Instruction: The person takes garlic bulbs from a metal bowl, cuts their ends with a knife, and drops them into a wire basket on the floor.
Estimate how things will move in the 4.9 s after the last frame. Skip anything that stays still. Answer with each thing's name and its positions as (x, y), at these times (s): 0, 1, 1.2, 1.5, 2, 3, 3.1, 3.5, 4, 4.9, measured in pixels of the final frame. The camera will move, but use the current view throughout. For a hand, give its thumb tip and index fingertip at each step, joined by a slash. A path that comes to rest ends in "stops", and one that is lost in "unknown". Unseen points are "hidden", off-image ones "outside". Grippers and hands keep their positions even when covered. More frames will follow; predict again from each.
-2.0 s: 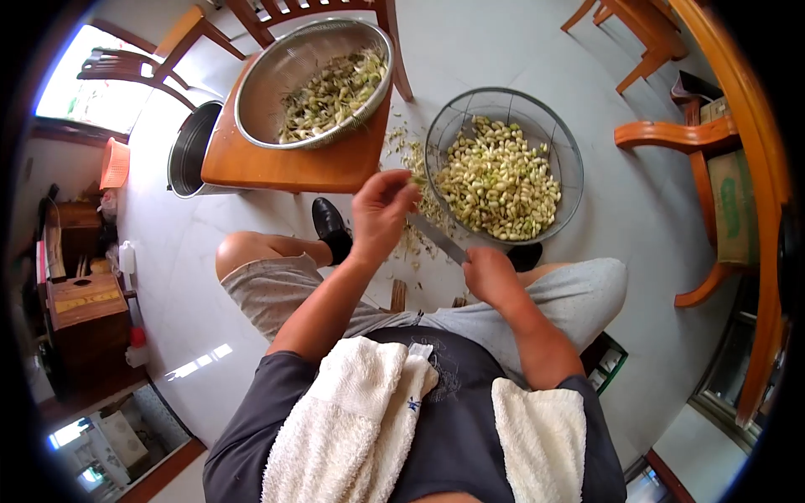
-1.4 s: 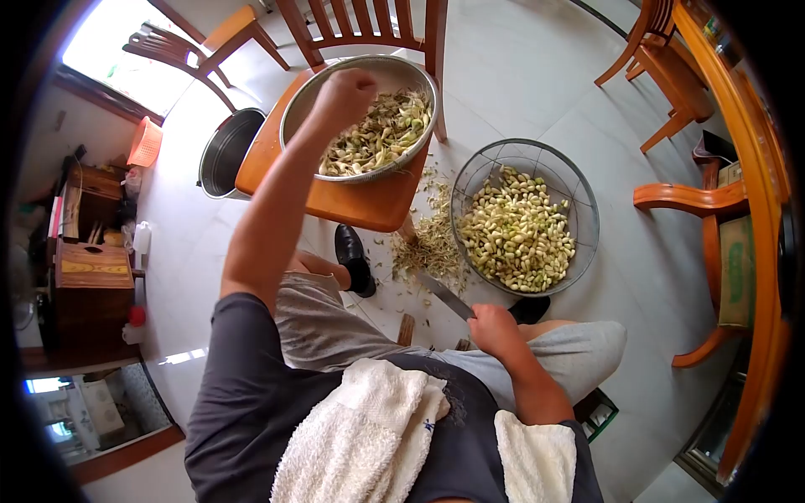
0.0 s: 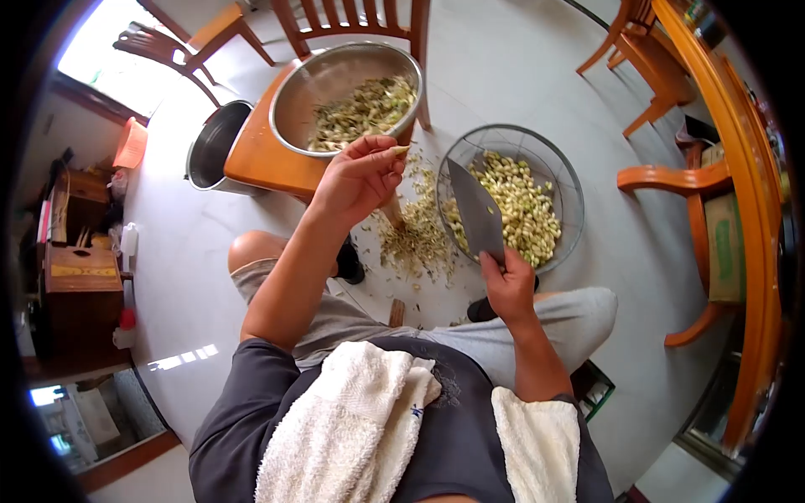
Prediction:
steel cleaver with green handle: (479, 220) (467, 236) (469, 230) (472, 224) (462, 233) (459, 244) (458, 247) (446, 263) (441, 266) (451, 249)
small garlic bulb: (399, 151) (435, 191) (436, 190) (426, 198) (435, 211) (429, 217) (423, 215) hidden hidden hidden
left hand: (387, 150)/(389, 142) (430, 192)/(433, 183) (428, 192)/(430, 186) (423, 198)/(422, 192) (429, 210)/(430, 206) (425, 217)/(424, 213) (421, 214)/(421, 208) (491, 175)/(488, 168) (333, 114)/(335, 113) (304, 110)/(301, 103)
right hand: (485, 257)/(485, 252) (480, 265)/(482, 266) (480, 262)/(483, 265) (487, 258)/(488, 249) (484, 263)/(483, 248) (481, 271)/(481, 264) (479, 274)/(482, 272) (468, 285)/(473, 283) (466, 286)/(470, 287) (473, 273)/(477, 275)

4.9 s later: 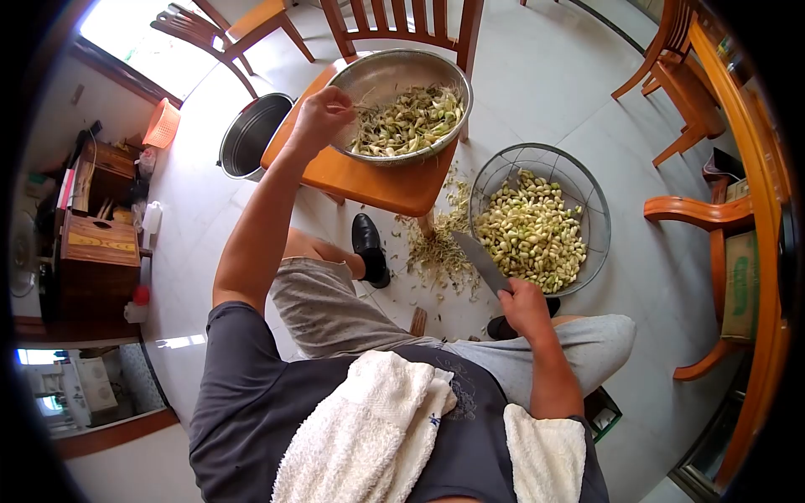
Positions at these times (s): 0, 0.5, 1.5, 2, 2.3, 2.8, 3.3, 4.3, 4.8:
steel cleaver with green handle: (484, 265) (496, 257) (484, 258) (493, 250) (490, 252) (483, 254) (484, 282) (561, 259) (562, 272)
small garlic bulb: (355, 108) (449, 218) (455, 241) (445, 231) (441, 222) (449, 222) (504, 212) hidden hidden
left hand: (354, 111)/(350, 104) (449, 222)/(442, 219) (453, 244)/(451, 242) (438, 226)/(439, 220) (435, 220)/(430, 215) (446, 223)/(442, 219) (502, 214)/(499, 218) (443, 337)/(438, 337) (467, 328)/(460, 332)
right hand: (504, 291)/(507, 293) (512, 283)/(511, 267) (506, 286)/(506, 280) (507, 283)/(508, 279) (505, 286)/(505, 277) (500, 286)/(499, 279) (502, 307)/(508, 306) (552, 280)/(550, 285) (554, 290)/(552, 292)

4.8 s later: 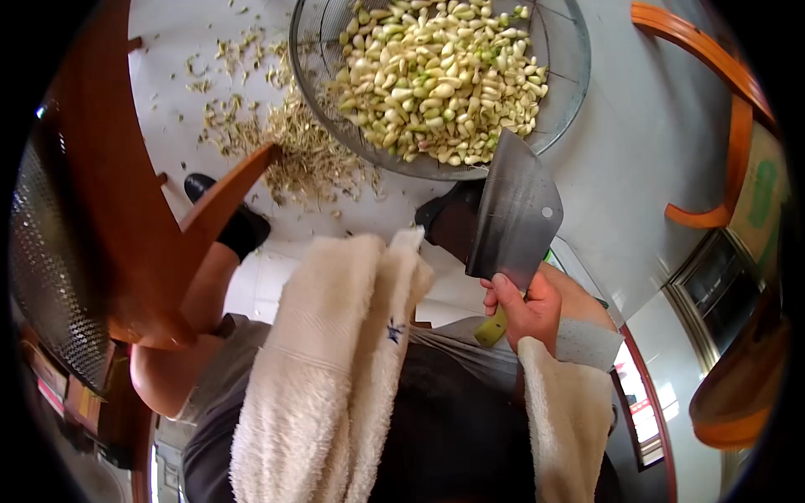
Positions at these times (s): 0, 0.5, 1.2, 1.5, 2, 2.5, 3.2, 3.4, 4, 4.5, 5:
steel cleaver with green handle: (514, 220) (524, 231) (589, 370) outside (466, 362) (435, 394) (329, 470) (298, 446) (286, 425) (310, 360) (311, 410)
small garlic bulb: hidden hidden hidden hidden hidden hidden (240, 458) (262, 432) (256, 444) (251, 452) (230, 392)
left hand: (389, 241)/(383, 250) (394, 229)/(387, 242) (440, 236)/(419, 243) (92, 450)/(87, 430) (64, 210)/(56, 194) unknown
right hand: (498, 278)/(495, 276) (508, 289)/(506, 286) (528, 402)/(524, 385) (474, 476)/(468, 451) (444, 379)/(436, 368) (428, 398)/(422, 387) (377, 465)/(368, 470) (371, 441)/(353, 461) (360, 426)/(339, 441) (364, 383)/(370, 371) (365, 424)/(360, 414)

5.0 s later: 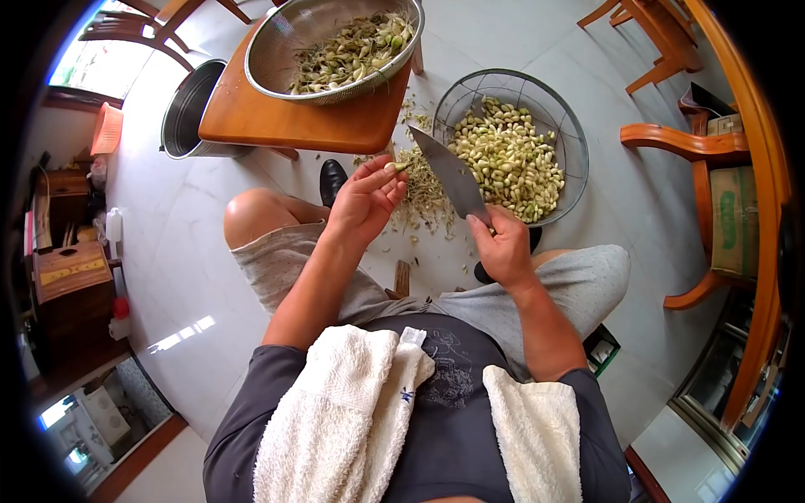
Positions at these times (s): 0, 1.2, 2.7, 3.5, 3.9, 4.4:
steel cleaver with green handle: (455, 180) (438, 205) (441, 229) (424, 240) stops
small garlic bulb: (396, 166) (390, 181) (476, 144) hidden hidden hidden
left hand: (387, 164)/(389, 162) (381, 185)/(384, 183) (470, 139)/(473, 144) (342, 27)/(348, 23) (339, 32)/(344, 26) (320, 21)/(327, 15)
right hand: (475, 220)/(473, 212) (463, 234)/(471, 238) (463, 244)/(467, 247) (459, 255)/(456, 255) stops

